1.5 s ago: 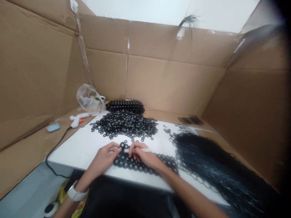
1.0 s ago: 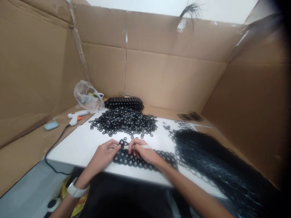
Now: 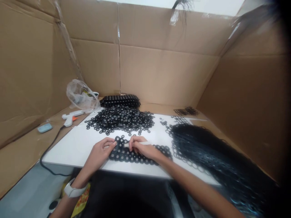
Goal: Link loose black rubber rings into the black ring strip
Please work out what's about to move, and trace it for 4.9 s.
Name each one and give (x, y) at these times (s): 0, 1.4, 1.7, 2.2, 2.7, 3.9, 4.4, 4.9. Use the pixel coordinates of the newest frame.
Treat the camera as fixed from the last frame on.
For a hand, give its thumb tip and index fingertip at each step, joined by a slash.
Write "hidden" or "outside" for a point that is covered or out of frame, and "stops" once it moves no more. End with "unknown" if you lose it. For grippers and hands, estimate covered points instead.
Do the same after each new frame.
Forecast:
white pen-shaped craft knife: (138, 144) (142, 144) (145, 144) (149, 146) (150, 146) (155, 147) (153, 147) (152, 148)
left hand: (118, 142)/(116, 143) (124, 142)/(120, 146) (123, 143)/(118, 147) stops
right hand: (134, 145)/(131, 149) (137, 146)/(133, 151) (143, 145)/(141, 151) (145, 146)/(143, 152) (145, 148)/(141, 152) (148, 147)/(144, 150) stops

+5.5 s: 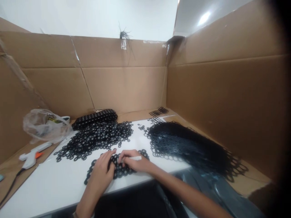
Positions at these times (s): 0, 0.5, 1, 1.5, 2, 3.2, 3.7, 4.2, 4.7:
white pen-shaped craft knife: (130, 159) (130, 162) (130, 163) (137, 159) (136, 165) (142, 163) (141, 166) (140, 167) (139, 170)
left hand: (112, 161)/(116, 151) (116, 163)/(119, 156) (115, 163)/(119, 156) (116, 164)/(119, 159) (119, 160)/(118, 159) (124, 160)/(123, 160) (123, 160)/(123, 161) (125, 162)/(124, 162) (125, 162)/(124, 162)
right hand: (125, 160)/(120, 163) (125, 163)/(120, 163) (125, 164)/(119, 163) (132, 160)/(126, 161) (131, 164)/(127, 161) (137, 164)/(133, 160) (135, 166)/(134, 162) (134, 165)/(134, 163) (133, 167)/(130, 165)

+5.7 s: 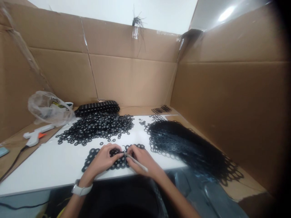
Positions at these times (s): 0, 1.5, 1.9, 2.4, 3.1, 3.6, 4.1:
left hand: (122, 153)/(122, 152) (121, 153)/(121, 153) (121, 152)/(121, 153) (123, 153)/(122, 151) (123, 153)/(122, 151) (123, 154)/(126, 146) (124, 154)/(128, 151)

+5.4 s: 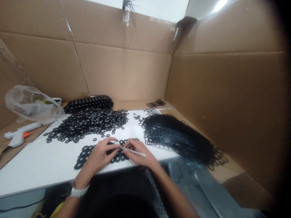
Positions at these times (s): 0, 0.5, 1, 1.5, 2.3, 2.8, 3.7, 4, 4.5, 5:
white pen-shaped craft knife: (134, 152) (134, 151) (137, 151) (137, 150) (135, 153) (139, 149) (139, 151) (138, 151) (139, 151) (135, 155)
left hand: (118, 148)/(122, 147) (118, 148)/(121, 140) (118, 147)/(120, 138) (120, 147)/(120, 138) (118, 148)/(119, 138) (118, 149)/(120, 140) (124, 147)/(120, 147) (123, 146)/(120, 144) (122, 146)/(121, 145) (122, 147)/(122, 146)
right hand: (125, 152)/(124, 150) (126, 150)/(125, 147) (131, 150)/(126, 147) (130, 149)/(126, 147) (127, 150)/(124, 149) (132, 150)/(128, 148) (131, 150)/(128, 145) (132, 150)/(129, 145) (131, 150)/(129, 144) (128, 151)/(124, 147)

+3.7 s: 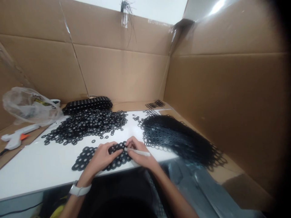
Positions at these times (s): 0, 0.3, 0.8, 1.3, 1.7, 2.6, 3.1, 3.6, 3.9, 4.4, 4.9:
white pen-shaped craft knife: (138, 152) (137, 152) (138, 152) (134, 156) (135, 154) (138, 146) (136, 146) (135, 145) (136, 145) (139, 145) (136, 145)
left hand: (122, 148)/(119, 148) (122, 148)/(119, 146) (120, 147)/(119, 146) (121, 148)/(121, 147) (120, 147)/(119, 146) (117, 147)/(118, 143) (119, 146)/(118, 146) (120, 146)/(118, 145) (118, 144)/(115, 142) (117, 143)/(115, 140) (119, 144)/(117, 144)
right hand: (130, 151)/(127, 146) (131, 152)/(127, 146) (130, 151)/(127, 145) (127, 152)/(123, 148) (126, 152)/(125, 150) (130, 141)/(129, 149) (128, 143)/(128, 149) (128, 143)/(127, 148) (130, 141)/(125, 146) (133, 140)/(126, 146) (130, 142)/(125, 147)

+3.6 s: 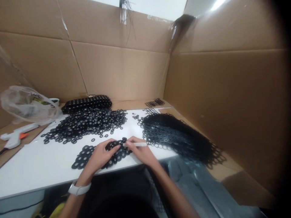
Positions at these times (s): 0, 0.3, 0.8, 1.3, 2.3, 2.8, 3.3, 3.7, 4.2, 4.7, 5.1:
left hand: (120, 144)/(118, 144) (118, 143)/(115, 141) (117, 142)/(114, 139) (118, 143)/(117, 142) (118, 143)/(114, 140) (119, 144)/(114, 142) (119, 144)/(115, 142) (119, 145)/(116, 143) (120, 146)/(117, 146) (120, 145)/(118, 147) (121, 147)/(120, 148)
right hand: (128, 142)/(127, 147) (129, 140)/(124, 144) (132, 139)/(126, 145) (130, 140)/(125, 146) (131, 140)/(125, 146) (129, 142)/(123, 145) (127, 142)/(122, 146) (128, 142)/(134, 142) (126, 146)/(131, 147) (128, 147)/(128, 148) (128, 146)/(126, 148)

